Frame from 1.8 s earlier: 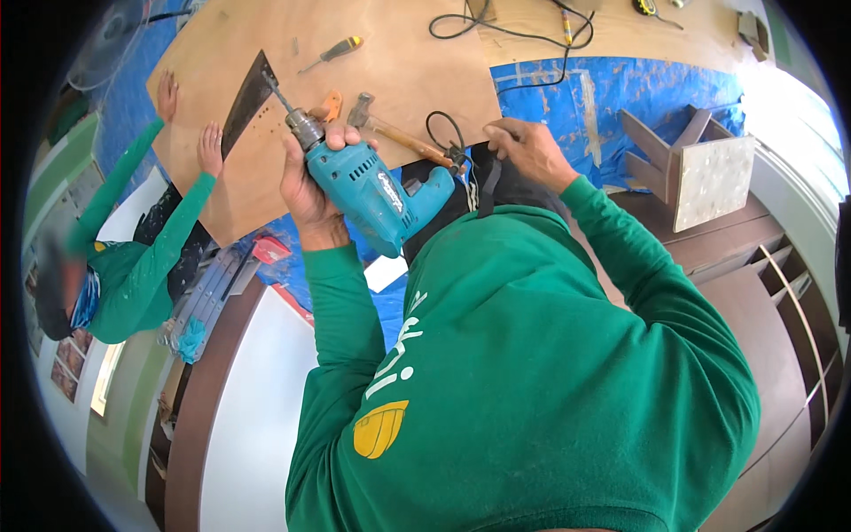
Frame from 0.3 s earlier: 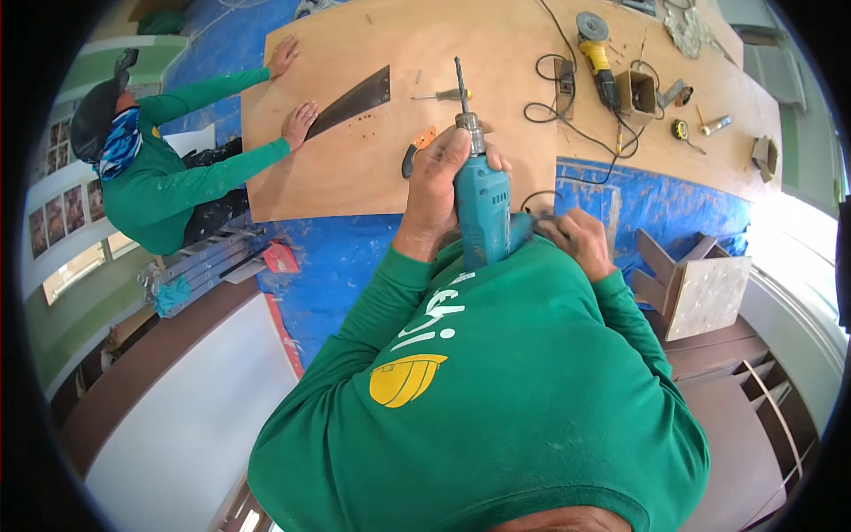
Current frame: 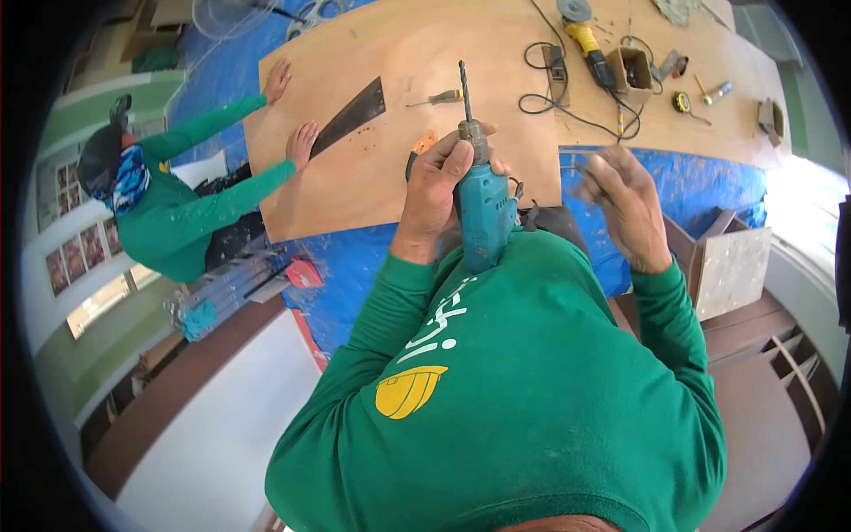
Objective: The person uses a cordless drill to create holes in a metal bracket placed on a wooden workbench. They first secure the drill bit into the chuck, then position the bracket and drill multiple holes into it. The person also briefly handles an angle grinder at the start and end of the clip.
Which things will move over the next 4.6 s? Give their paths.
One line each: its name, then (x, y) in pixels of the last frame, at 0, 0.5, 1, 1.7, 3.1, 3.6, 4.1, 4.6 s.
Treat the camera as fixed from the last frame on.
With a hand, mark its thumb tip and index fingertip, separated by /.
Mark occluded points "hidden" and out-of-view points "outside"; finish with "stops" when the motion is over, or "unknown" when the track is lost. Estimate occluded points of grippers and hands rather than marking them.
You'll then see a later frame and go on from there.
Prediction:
teal electric drill: (484, 209) (483, 208) (501, 206) (515, 214) (502, 214) (495, 223) (502, 217) (508, 215)
metal drill bit: (464, 89) (454, 78) (499, 85) (539, 107) (507, 115) (500, 126) (514, 133) (524, 134)
T-shaped metal chuck key: (581, 190) (564, 118) (540, 132) (543, 144) hidden (508, 149) (541, 164) (534, 166)
left hand: (462, 141)/(488, 135) (437, 134)/(486, 127) (480, 126)/(514, 123) (524, 145)/(537, 150) (493, 135)/(512, 157) (484, 157)/(506, 174) (498, 147)/(520, 180) (510, 149)/(528, 179)
right hand: (594, 159)/(593, 167) (587, 106)/(575, 103) (552, 131)/(557, 126) (552, 141)/(559, 147) (512, 130)/(514, 132) (495, 149)/(509, 158) (542, 175)/(543, 167) (536, 168)/(534, 178)

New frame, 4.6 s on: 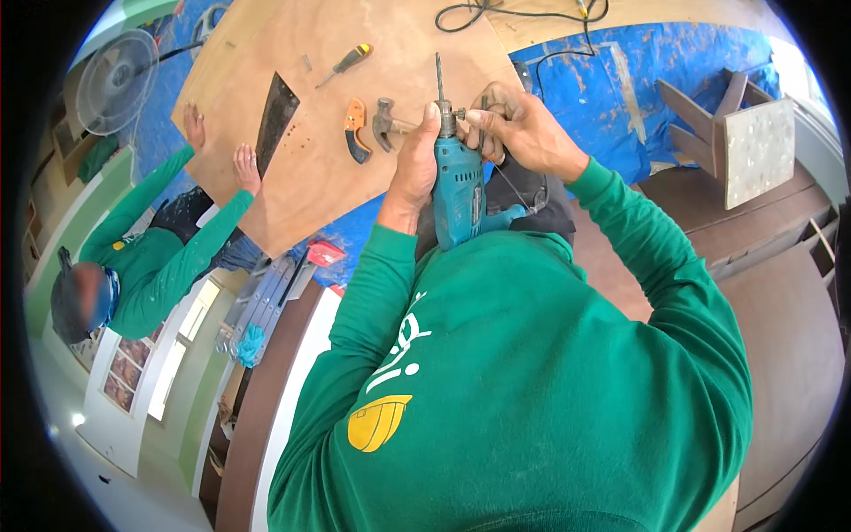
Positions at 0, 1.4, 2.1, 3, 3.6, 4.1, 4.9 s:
teal electric drill: (457, 186) (467, 176) (436, 127) (409, 165) (442, 161) (462, 151) (446, 167)
metal drill bit: (439, 76) (407, 96) (362, 70) (350, 84) (391, 89) (409, 83) (440, 74)
T-shaped metal chuck key: (464, 117) (476, 72) hidden (449, 104) (455, 98) (461, 94) (467, 103)
left hand: (427, 104)/(468, 129) (446, 115)/(450, 116) (386, 87)/(406, 86) (356, 117)/(385, 108) (402, 112)/(426, 113) (431, 98)/(449, 98) (427, 108)/(448, 105)
right hand: (470, 115)/(475, 125) (471, 71)/(476, 63) (450, 157)/(444, 117) (493, 134)/(505, 115) (483, 95)/(487, 92) (459, 81)/(457, 81) (471, 95)/(471, 105)

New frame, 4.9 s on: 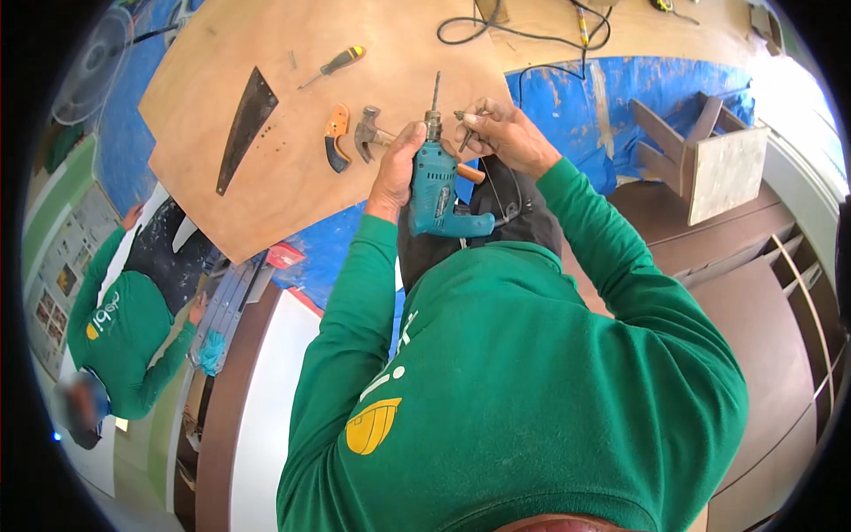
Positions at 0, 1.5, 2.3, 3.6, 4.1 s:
teal electric drill: (433, 186) (456, 185) (455, 185) (432, 171) (436, 128)
metal drill bit: (436, 90) (459, 91) (458, 100) (415, 91) (435, 15)
T-shaped metal chuck key: (465, 126) (473, 125) (478, 129) (462, 105) (424, 36)
left hand: (420, 124)/(440, 123) (466, 129)/(454, 130) (469, 129)/(467, 135) (429, 116)/(431, 126) (442, 84)/(433, 86)
right hand: (469, 118)/(466, 127) (473, 116)/(473, 124) (469, 138)/(471, 137) (460, 110)/(467, 110) (422, 27)/(427, 39)

